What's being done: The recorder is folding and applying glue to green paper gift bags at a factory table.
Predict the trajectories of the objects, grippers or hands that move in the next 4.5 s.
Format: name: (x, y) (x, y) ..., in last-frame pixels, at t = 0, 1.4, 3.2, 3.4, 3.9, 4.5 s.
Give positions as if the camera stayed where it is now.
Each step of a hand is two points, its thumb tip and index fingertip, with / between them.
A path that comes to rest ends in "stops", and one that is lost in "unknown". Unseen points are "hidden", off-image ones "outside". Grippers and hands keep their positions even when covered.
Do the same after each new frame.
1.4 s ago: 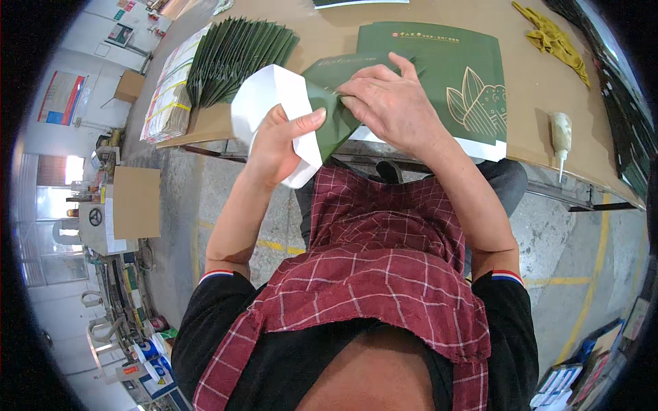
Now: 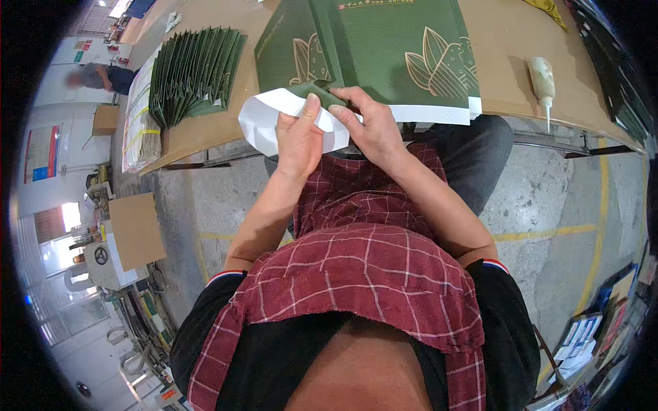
green paper gift bag: (296, 82) (343, 95) (381, 66) (398, 62) (387, 60) (391, 63)
left hand: (311, 99)/(311, 85) (411, 80)/(396, 46) (352, 93)/(331, 65) (369, 85)/(355, 63) (345, 86)/(344, 83) (367, 95)/(376, 86)
right hand: (332, 110)/(337, 92) (419, 97)/(432, 83) (410, 83)/(416, 60) (429, 83)/(432, 61) (447, 88)/(446, 84) (439, 98)/(435, 87)

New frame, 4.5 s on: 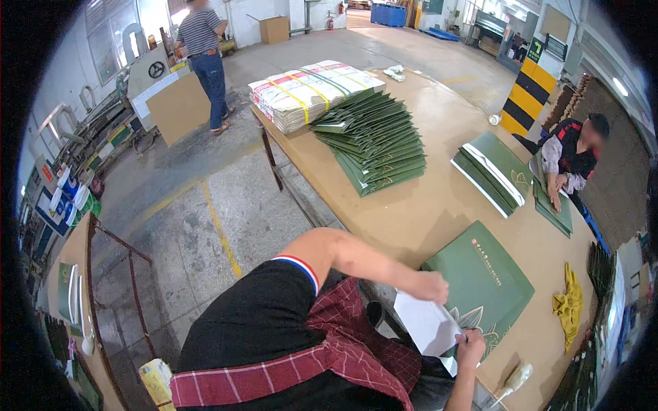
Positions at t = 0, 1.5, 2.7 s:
left hand: (429, 298)/(438, 300) (420, 297)/(438, 294) (384, 295)/(412, 290)
right hand: (457, 341)/(464, 333) (457, 336)/(459, 328) (426, 355)/(452, 335)

